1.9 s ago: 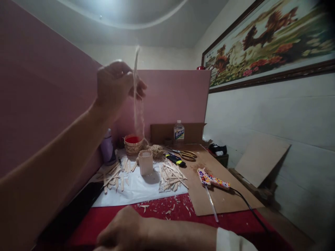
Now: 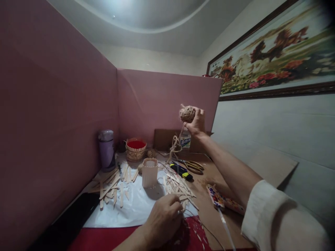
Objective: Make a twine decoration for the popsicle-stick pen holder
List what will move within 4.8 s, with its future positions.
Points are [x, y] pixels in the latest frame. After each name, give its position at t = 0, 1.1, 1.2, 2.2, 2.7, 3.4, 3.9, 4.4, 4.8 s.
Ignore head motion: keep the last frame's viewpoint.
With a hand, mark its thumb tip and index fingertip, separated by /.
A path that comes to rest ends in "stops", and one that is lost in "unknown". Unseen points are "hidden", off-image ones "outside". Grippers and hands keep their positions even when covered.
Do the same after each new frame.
large loosely wound twine ball: [187, 114] [139, 140] [136, 143] [148, 147] [159, 174] [176, 161] [161, 150] stops
oval twine ball: [151, 154] [151, 154] [151, 154] [151, 154] [151, 154] [151, 154] [151, 154] [150, 145] [169, 115]
left hand: [181, 211]/[184, 216] [143, 137]/[138, 132] [143, 141]/[134, 132] [147, 155]/[146, 140] [151, 171]/[156, 165] [179, 199]/[172, 174] [180, 203]/[187, 189] unknown
right hand: [186, 121]/[191, 108] [157, 158]/[155, 166] [156, 164]/[156, 170] [160, 168]/[159, 175] [165, 171]/[166, 174] [171, 163]/[174, 157] [159, 154]/[158, 146] [151, 151]/[151, 144] [171, 116]/[174, 109]

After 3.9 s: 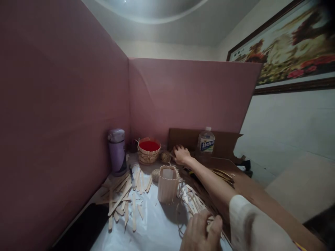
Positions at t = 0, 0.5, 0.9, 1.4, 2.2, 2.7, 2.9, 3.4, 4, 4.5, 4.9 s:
oval twine ball: [165, 158] [165, 148] [200, 110] [209, 223] [220, 242] outside [200, 217] [195, 210] [196, 211] [204, 218] [198, 168]
right hand: [175, 157]/[173, 148] [166, 154]/[165, 145] [199, 111]/[201, 103] [206, 227]/[194, 191] [208, 196]/[213, 206] [206, 208]/[215, 215] [200, 219]/[205, 231] [204, 213]/[209, 232] [208, 232]/[211, 245] [209, 223]/[190, 198] [192, 171]/[189, 164]

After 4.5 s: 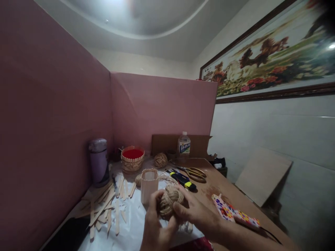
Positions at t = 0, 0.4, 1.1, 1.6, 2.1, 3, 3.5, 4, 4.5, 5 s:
oval twine ball: [171, 202] [171, 167] [157, 148] [156, 154] stops
length of twine: hidden hidden hidden hidden hidden [155, 204] [155, 182] [144, 167] [159, 175] [153, 190]
left hand: [174, 208]/[165, 192] [170, 209]/[162, 186] [174, 207]/[177, 201] unknown
right hand: [175, 206]/[165, 192] [167, 170]/[166, 165] [156, 150]/[160, 145] [150, 164]/[148, 165] [149, 153]/[149, 155] [164, 168]/[159, 168] [163, 183]/[164, 186] [155, 160]/[156, 161] [165, 175]/[163, 177] [160, 188]/[161, 188]

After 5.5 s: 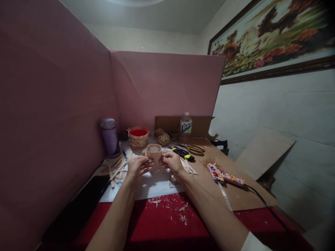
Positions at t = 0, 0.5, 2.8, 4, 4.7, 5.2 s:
small round twine ball: [144, 153] [144, 153] [144, 153] [180, 97] [224, 119] [179, 164]
length of twine: [157, 160] [153, 142] [170, 157] hidden hidden hidden
left hand: [149, 159]/[148, 158] [141, 151]/[138, 150] unknown
right hand: [160, 158]/[162, 158] [166, 144]/[168, 143] [139, 147]/[141, 148] [192, 89]/[182, 91] [229, 106]/[227, 115] [165, 156]/[162, 151]

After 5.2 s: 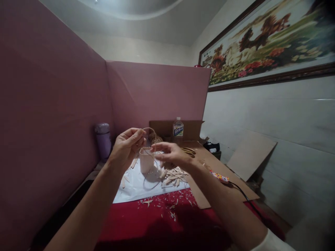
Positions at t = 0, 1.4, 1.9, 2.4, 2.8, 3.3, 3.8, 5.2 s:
small round twine ball: [169, 164] [165, 161] [167, 167] [165, 166] [164, 171] [165, 171] [167, 171] [164, 151]
left hand: [144, 132]/[144, 135] [157, 155]/[158, 161] [154, 152]/[153, 157] [154, 152]/[153, 156] [158, 154]/[159, 157] [161, 161]/[160, 167] [143, 142]/[146, 146] [128, 145]/[130, 140]
right hand: [156, 157]/[153, 152] [156, 148]/[153, 151] [155, 155]/[153, 158] [156, 154]/[157, 162] [154, 160]/[158, 168] [158, 166]/[159, 171] [161, 155]/[160, 165] [159, 142]/[160, 147]

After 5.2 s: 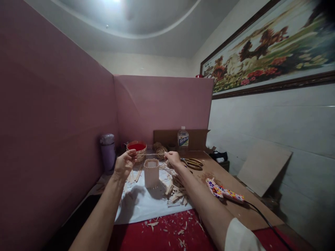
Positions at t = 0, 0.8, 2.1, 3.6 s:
small round twine ball: [170, 163] [169, 184] [168, 186] [157, 220]
left hand: [133, 156]/[135, 151] [142, 174]/[142, 174] [152, 180]/[155, 185] [152, 180]/[154, 186]
right hand: [164, 152]/[165, 159] [163, 171]/[164, 176] [166, 169]/[164, 173] [158, 175]/[157, 176]

